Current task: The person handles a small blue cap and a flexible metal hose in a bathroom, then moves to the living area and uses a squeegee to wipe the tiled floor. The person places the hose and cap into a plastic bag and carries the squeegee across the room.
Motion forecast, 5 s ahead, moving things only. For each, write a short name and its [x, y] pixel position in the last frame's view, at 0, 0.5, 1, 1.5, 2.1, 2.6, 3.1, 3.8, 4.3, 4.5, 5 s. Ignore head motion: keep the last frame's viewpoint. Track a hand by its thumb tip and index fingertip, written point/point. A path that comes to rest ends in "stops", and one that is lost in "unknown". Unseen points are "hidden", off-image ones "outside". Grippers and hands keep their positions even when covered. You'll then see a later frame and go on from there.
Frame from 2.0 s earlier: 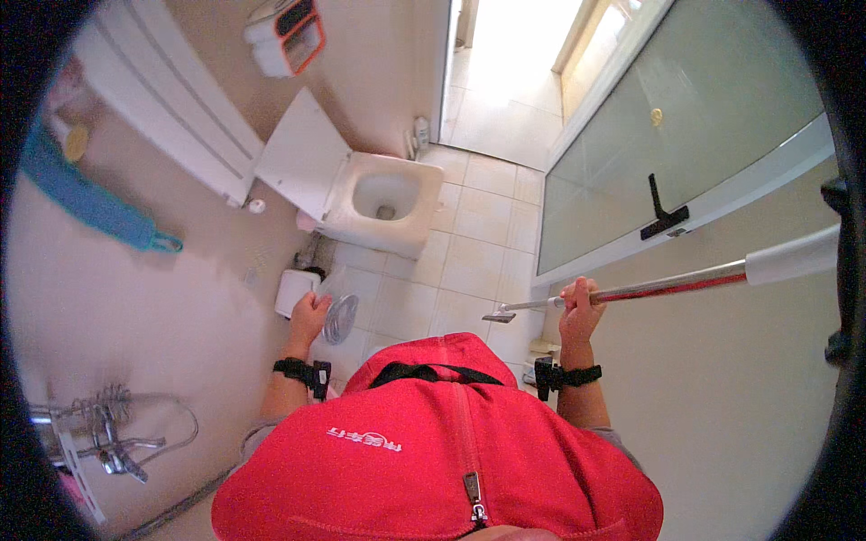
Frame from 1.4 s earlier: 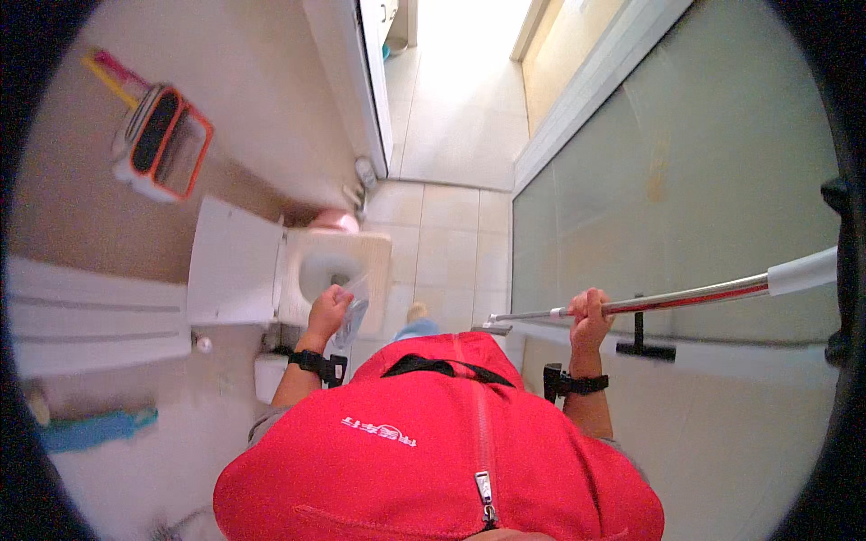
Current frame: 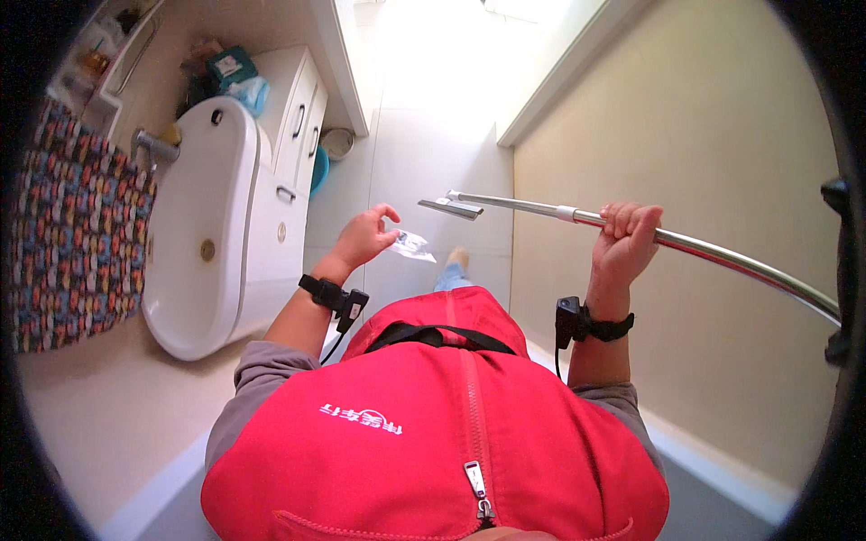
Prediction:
long-handled floor squeegee: [595, 220] [544, 10] outside outside outside outside outside outside outside outside [149, 20]
clear plastic bag with coiled hose: [410, 246] [457, 85] [449, 14] outside outside [323, 6] [267, 35] [216, 57] [152, 75] [138, 74] [132, 86]
left hand: [396, 230]/[394, 218] [465, 68]/[450, 60] [452, 3]/[445, 2] outside outside [314, 5]/[310, 7] [266, 31]/[258, 44] [201, 66]/[206, 69] [145, 77]/[149, 80] [131, 78]/[135, 80] [126, 90]/[129, 91]
right hand: [661, 208]/[636, 235] outside outside outside outside outside outside outside outside outside [149, 19]/[149, 19]

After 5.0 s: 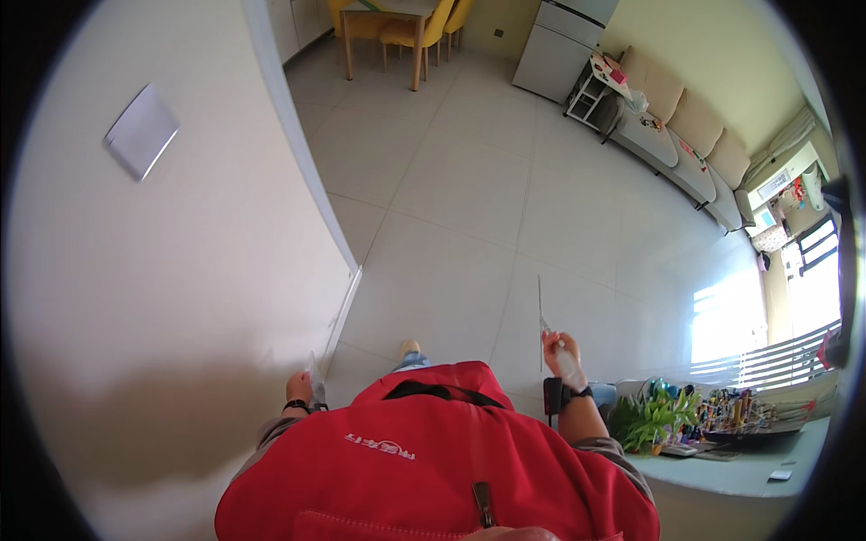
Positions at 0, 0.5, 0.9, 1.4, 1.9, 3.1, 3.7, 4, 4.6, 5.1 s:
long-handled floor squeegee: [551, 335] [532, 207] [462, 104] [365, 57] [294, 40] [202, 56] [211, 45] [213, 44] [198, 48] [195, 64]
clear plastic bag with coiled hose: [317, 383] [355, 208] [334, 209] [282, 146] [270, 161] [165, 128] [193, 72] [219, 55] [227, 58] [227, 58]
left hand: [308, 369]/[307, 377] [339, 201]/[336, 211] [328, 194]/[329, 205] [270, 142]/[272, 150] [252, 163]/[257, 169] [159, 127]/[159, 129] [190, 69]/[189, 71] [214, 50]/[215, 51] [206, 77]/[207, 79] [206, 74]/[207, 76]
right hand: [556, 332]/[555, 330] [539, 248]/[543, 252] [478, 117]/[478, 121] [383, 57]/[384, 60] [301, 36]/[302, 36] [202, 53]/[205, 53] [216, 37]/[217, 38] [212, 41]/[213, 41] [193, 49]/[193, 49] [183, 67]/[187, 68]

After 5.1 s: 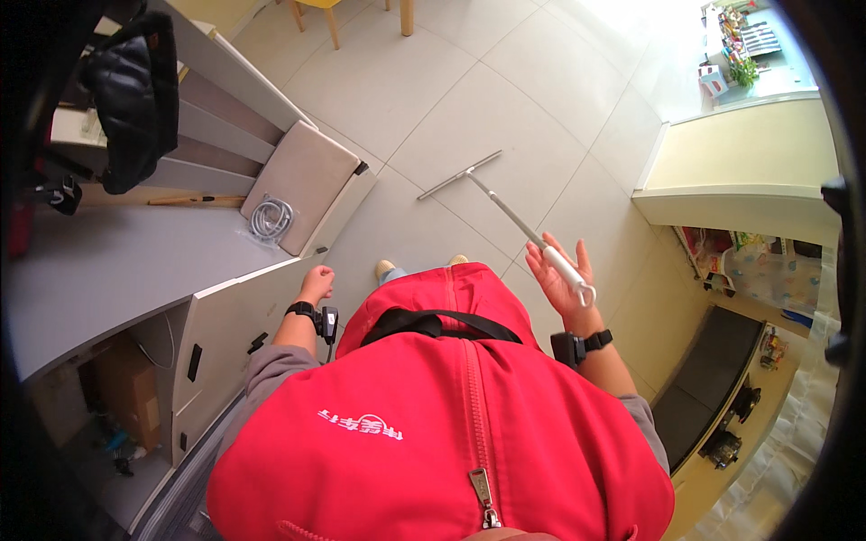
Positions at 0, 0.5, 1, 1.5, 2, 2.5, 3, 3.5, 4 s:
long-handled floor squeegee: [514, 218] [545, 197] [454, 111] [472, 123] [601, 228] [551, 72] [600, 200] [627, 66] outside
left hand: [332, 275]/[332, 273] [343, 258]/[341, 257] [314, 246]/[316, 247] [332, 226]/[333, 226] [413, 199]/[412, 200] [383, 153]/[383, 154] [443, 74]/[442, 78] [467, 62]/[465, 66] outside
right hand: [565, 247]/[548, 241] [588, 298]/[586, 269] [520, 175]/[515, 155] [561, 192]/[549, 175] [676, 321]/[672, 312] [602, 136]/[597, 127] [680, 305]/[677, 301] [659, 137]/[660, 135] outside/[632, 4]

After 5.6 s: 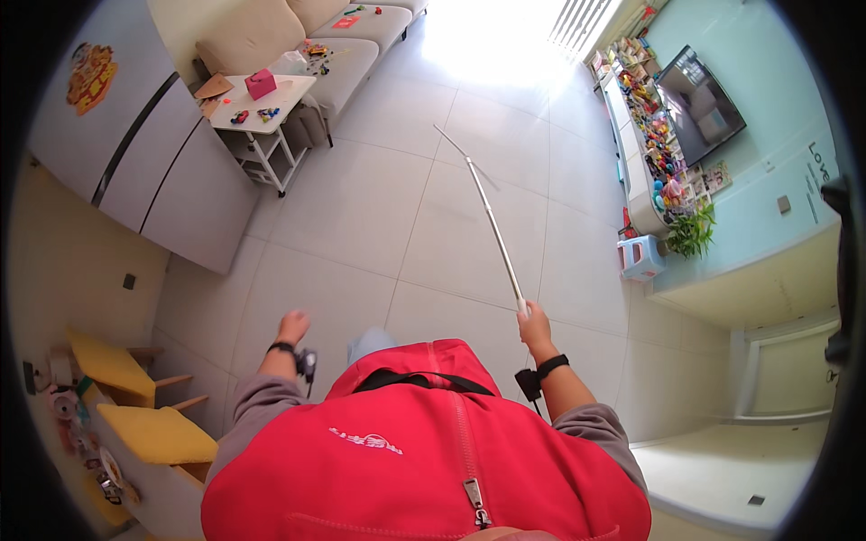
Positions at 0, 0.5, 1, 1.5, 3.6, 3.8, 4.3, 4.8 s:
long-handled floor squeegee: [494, 226] [530, 192] [566, 149] [587, 114] [554, 15] [543, 7] outside outside
left hand: [314, 322]/[314, 323] [333, 234]/[330, 238] [423, 115]/[420, 118] [431, 82]/[429, 86] [499, 4]/[494, 6] [488, 2]/[485, 4] outside outside
right hand: [516, 318]/[522, 306] [544, 253]/[546, 254] [575, 189]/[576, 190] [590, 131]/[593, 138] [552, 14]/[551, 14] [542, 6]/[540, 7] outside outside

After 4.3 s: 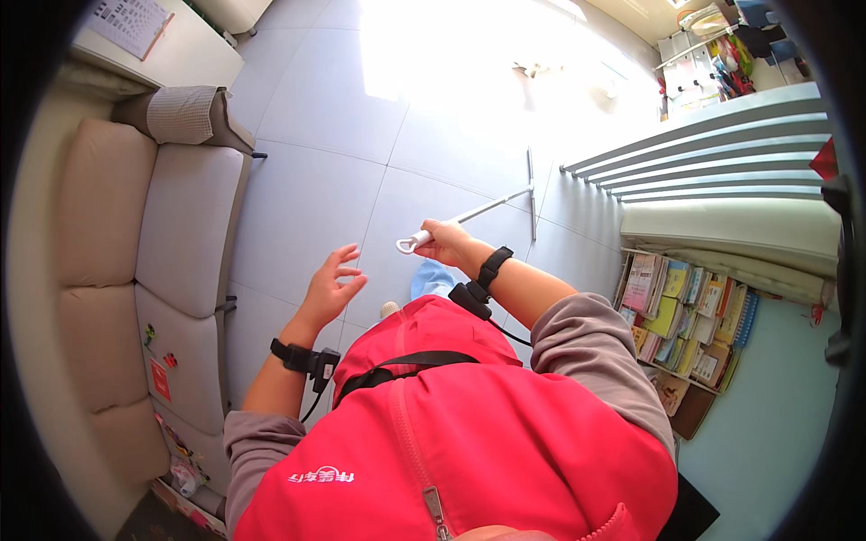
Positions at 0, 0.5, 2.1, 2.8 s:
long-handled floor squeegee: [475, 212] [490, 174] [479, 226] [585, 127]
left hand: [361, 277]/[355, 247] [443, 208]/[438, 193] [439, 358]/[426, 335] [364, 301]/[363, 304]
right hand: [422, 226]/[420, 231] [472, 184]/[469, 192] [427, 271]/[427, 271] [588, 158]/[588, 160]

